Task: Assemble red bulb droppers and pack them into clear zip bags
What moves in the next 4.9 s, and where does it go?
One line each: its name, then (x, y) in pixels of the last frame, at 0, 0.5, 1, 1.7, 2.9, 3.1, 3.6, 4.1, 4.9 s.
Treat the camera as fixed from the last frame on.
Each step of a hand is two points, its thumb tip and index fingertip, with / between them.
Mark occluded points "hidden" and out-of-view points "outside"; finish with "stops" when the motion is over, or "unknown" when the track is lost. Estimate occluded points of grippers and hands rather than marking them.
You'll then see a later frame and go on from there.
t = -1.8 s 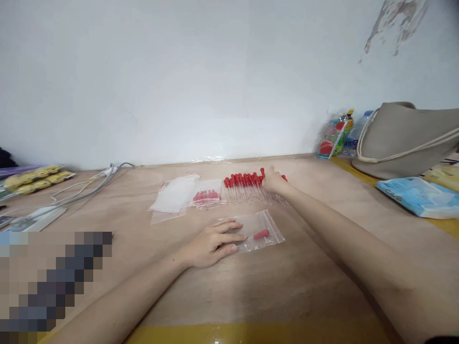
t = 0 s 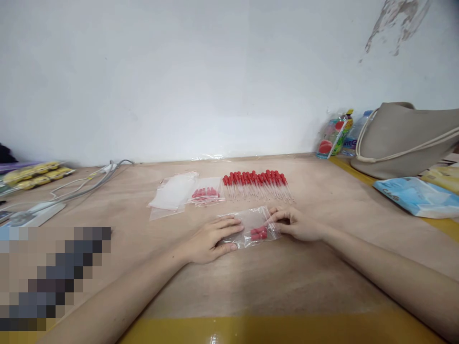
red bulb dropper: hidden (261, 183) (262, 175) (291, 197) (248, 226) stops
red bulb dropper: hidden hidden hidden hidden hidden hidden (261, 185) (260, 180) (269, 211)
left hand: (235, 249)/(246, 228) (234, 244)/(246, 231) (236, 249)/(245, 229) (236, 248)/(242, 219) (236, 250)/(244, 221) (236, 250)/(244, 227) (236, 249)/(244, 229) (236, 250)/(245, 229) (236, 250)/(243, 220)
right hand: (269, 226)/(267, 230) (258, 180)/(257, 177) (261, 178)/(261, 167) (289, 195)/(300, 186) (265, 223)/(259, 223) (266, 227)/(262, 227) (261, 186)/(258, 184) (261, 185)/(262, 174) (274, 209)/(278, 204)

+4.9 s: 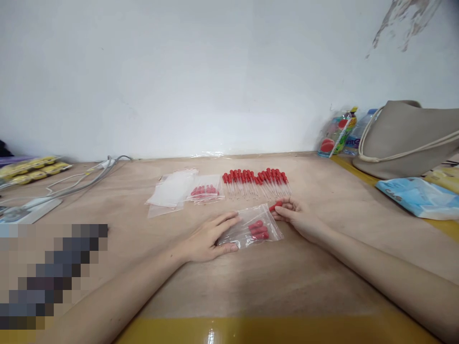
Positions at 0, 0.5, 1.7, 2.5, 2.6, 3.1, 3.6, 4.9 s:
red bulb dropper: (269, 210) (247, 219) stops
red bulb dropper: hidden hidden (272, 179) (276, 186) (281, 192) (278, 196) (267, 205) (249, 215)
right hand: (274, 208)/(278, 203) (261, 214)/(258, 210) (263, 180)/(267, 181) (271, 185)/(279, 172) (274, 192)/(285, 176) (276, 194)/(285, 188) (272, 199)/(275, 199) (259, 211)/(258, 210)

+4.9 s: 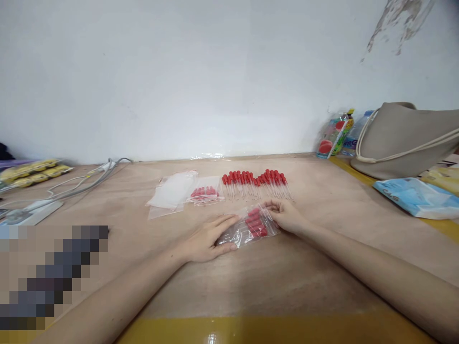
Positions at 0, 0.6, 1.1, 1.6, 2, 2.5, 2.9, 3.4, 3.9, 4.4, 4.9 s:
clear zip bag: (250, 226) (249, 224) (251, 209) (225, 216) (204, 185) stops
red bulb dropper: (253, 234) (253, 236) (251, 218) hidden hidden hidden hidden hidden hidden hidden hidden
red bulb dropper: (251, 230) (250, 232) (251, 214) hidden hidden hidden hidden hidden hidden hidden hidden
red bulb dropper: (249, 226) (249, 227) (250, 209) hidden hidden hidden hidden hidden hidden hidden hidden
red bulb dropper: (246, 222) (247, 222) (250, 204) hidden hidden hidden hidden hidden hidden hidden hidden
red bulb dropper: (248, 216) (245, 217) (250, 199) hidden hidden hidden hidden hidden hidden hidden hidden
clear zip bag: hidden hidden hidden hidden hidden (170, 190) (169, 193) (257, 228) (256, 225) stops
red bulb dropper: hidden hidden hidden hidden hidden hidden hidden hidden hidden (227, 173) (207, 205)
left hand: (235, 248)/(242, 218) (234, 249)/(243, 223) (218, 217)/(220, 200) (226, 212)/(220, 207) (206, 182)/(203, 175) (179, 195)/(176, 192) (167, 187)/(170, 187) (248, 242)/(253, 223) (231, 182)/(228, 179) (232, 176)/(229, 166) (210, 203)/(200, 192)
right hand: (258, 212)/(257, 211) (256, 215)/(259, 217) (265, 198)/(261, 198) (248, 231)/(247, 231) (262, 232)/(251, 217) (261, 231)/(250, 216) (261, 231)/(249, 216) (269, 211)/(262, 203) (258, 233)/(249, 220) (258, 235)/(250, 220) (253, 226)/(244, 218)

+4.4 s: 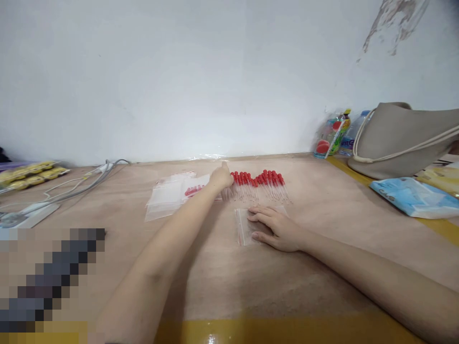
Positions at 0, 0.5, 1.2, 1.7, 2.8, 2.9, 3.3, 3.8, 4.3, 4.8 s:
clear zip bag: (254, 226) (255, 224) (257, 222) (256, 224) (243, 230) (243, 229) stops
red bulb dropper: (225, 174) (204, 206) (219, 214) (217, 216) (238, 225) (238, 224) (241, 225) stops
red bulb dropper: hidden hidden hidden hidden hidden hidden hidden hidden (225, 182) (197, 192)
left hand: (230, 177)/(227, 167) (207, 204)/(197, 194) (223, 214)/(209, 204) (222, 218)/(212, 213) (229, 232)/(224, 211) (227, 231)/(221, 214) (228, 232)/(222, 217) (215, 197)/(217, 196) (226, 182)/(226, 180) (197, 187)/(192, 182)
right hand: (255, 236)/(248, 221) (251, 227)/(242, 219) (250, 227)/(241, 216) (254, 237)/(243, 215) (264, 238)/(252, 216) (263, 237)/(251, 216) (262, 233)/(251, 216) (263, 230)/(250, 219) stops

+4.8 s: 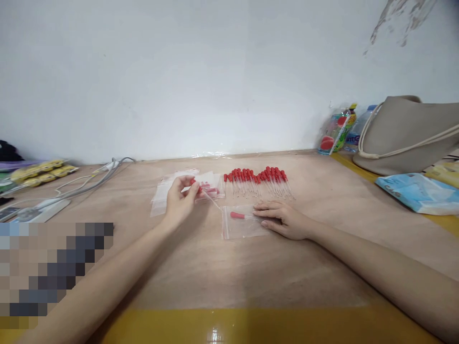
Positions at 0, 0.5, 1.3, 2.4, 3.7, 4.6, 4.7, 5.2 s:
red bulb dropper: (200, 188) (202, 207) (224, 220) (243, 221) (245, 216) stops
red bulb dropper: hidden hidden hidden hidden (232, 179) (202, 205) (207, 210) (230, 223)
left hand: (200, 183)/(195, 178) (199, 198)/(193, 196) (224, 223)/(224, 214) (237, 223)/(234, 200) (231, 185)/(229, 178) (205, 205)/(194, 195) (210, 210)/(200, 200) (223, 228)/(223, 219)

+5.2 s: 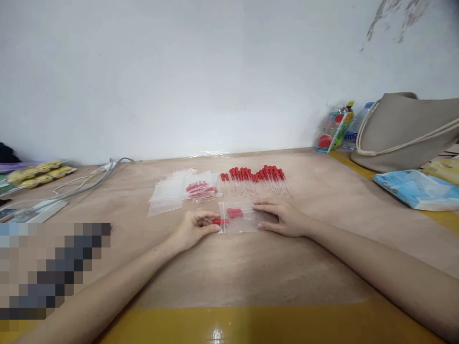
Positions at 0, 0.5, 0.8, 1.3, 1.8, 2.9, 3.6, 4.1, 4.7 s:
red bulb dropper: (228, 222) (240, 219) (242, 215) (242, 215) stops
red bulb dropper: (224, 182) (224, 182) (224, 182) (224, 182) (222, 170) (220, 222) (224, 219) (234, 217) (244, 221)
left hand: (220, 227)/(221, 218) (230, 221)/(221, 212) (228, 212)/(222, 211) (221, 178)/(221, 175) (225, 173)/(220, 164) (216, 228)/(220, 222) (217, 222)/(215, 211) (225, 218)/(221, 207) (235, 225)/(228, 208)

